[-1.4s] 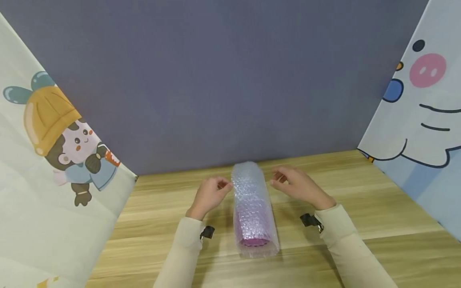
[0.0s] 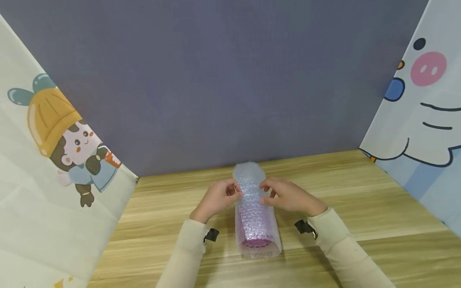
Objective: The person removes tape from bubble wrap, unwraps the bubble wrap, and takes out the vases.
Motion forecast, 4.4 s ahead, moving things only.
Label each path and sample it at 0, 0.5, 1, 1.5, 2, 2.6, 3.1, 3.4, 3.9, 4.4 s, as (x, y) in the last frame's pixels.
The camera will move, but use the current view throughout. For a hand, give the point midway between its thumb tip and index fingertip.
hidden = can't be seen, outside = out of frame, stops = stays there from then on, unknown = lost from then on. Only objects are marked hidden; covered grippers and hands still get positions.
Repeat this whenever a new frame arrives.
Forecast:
clear bubble wrap sheet: (256, 210) (256, 210) (264, 210) (267, 209) (268, 216) (268, 215) (271, 215) stops
blue and purple glass vase: (254, 210) (255, 210) (262, 209) (264, 208) (266, 214) (266, 213) (269, 213) stops
left hand: (243, 196) (243, 191) (254, 194) (259, 192) (263, 203) (264, 205) (266, 202) stops
right hand: (262, 196) (264, 197) (277, 201) (279, 194) (262, 200) (269, 205) (275, 206) stops

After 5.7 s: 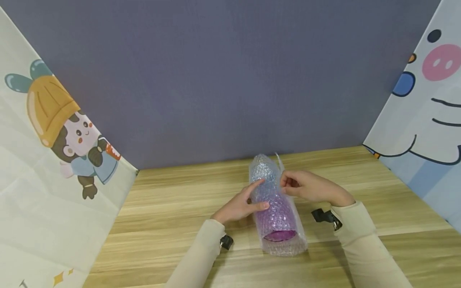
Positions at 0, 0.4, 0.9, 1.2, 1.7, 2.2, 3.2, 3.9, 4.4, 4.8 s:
clear bubble wrap sheet: (276, 206) (279, 202) (281, 202) (284, 202) (286, 206) (288, 205) (293, 208) (296, 204) stops
right hand: (286, 192) (291, 189) (292, 194) (301, 194) (309, 195) (316, 182) (331, 192) (336, 182) (319, 172) (298, 184)

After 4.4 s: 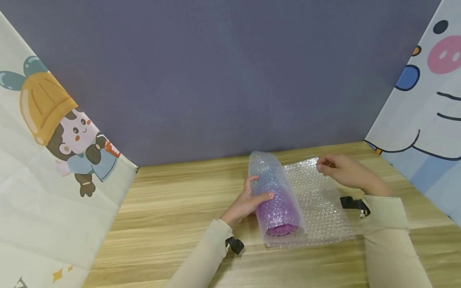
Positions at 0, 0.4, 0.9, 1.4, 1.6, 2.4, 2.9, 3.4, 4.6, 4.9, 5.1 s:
clear bubble wrap sheet: (296, 201) (295, 201) (292, 205) (291, 205) (291, 205) (288, 206) (287, 206) (287, 206) (282, 205) (279, 204) (278, 204)
blue and purple glass vase: (274, 198) (273, 198) (270, 202) (269, 202) (269, 202) (265, 202) (262, 203) stops
left hand: (268, 186) (267, 186) (262, 190) (262, 188) (269, 188) (269, 199) (265, 200) (276, 205) (272, 206) (261, 195) (253, 190)
right hand: (320, 168) (298, 181) (299, 191) (300, 193) (299, 193) (298, 193) (299, 193) (298, 193) (294, 193) stops

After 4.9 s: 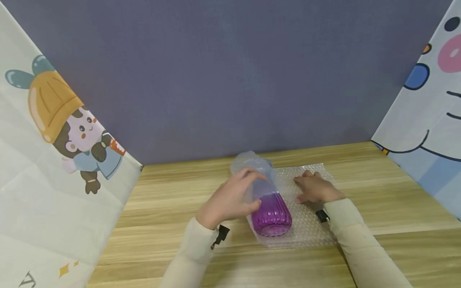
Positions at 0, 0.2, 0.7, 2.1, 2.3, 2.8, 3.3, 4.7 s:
clear bubble wrap sheet: (284, 202) (282, 202) (278, 203) (270, 211) (269, 211) (268, 211) (265, 211) (262, 211)
left hand: (266, 192) (257, 187) (244, 179) (228, 189) (225, 186) (219, 187) (214, 189) (198, 195)

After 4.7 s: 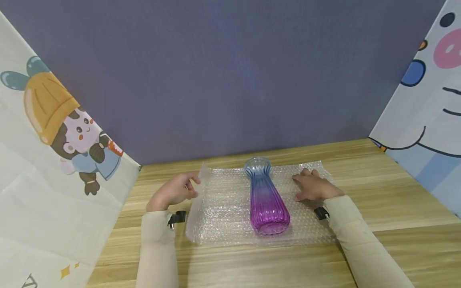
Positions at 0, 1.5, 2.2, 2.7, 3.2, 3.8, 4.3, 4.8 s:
left hand: (199, 191) (225, 176) (232, 192) (232, 193) (233, 195) (231, 195) (229, 199) (228, 200)

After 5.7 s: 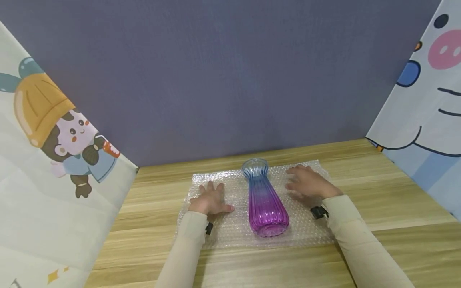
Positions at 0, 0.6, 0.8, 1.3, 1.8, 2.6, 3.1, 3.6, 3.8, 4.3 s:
right hand: (289, 179) (273, 179) (269, 184) (267, 188) (265, 190) (263, 194) stops

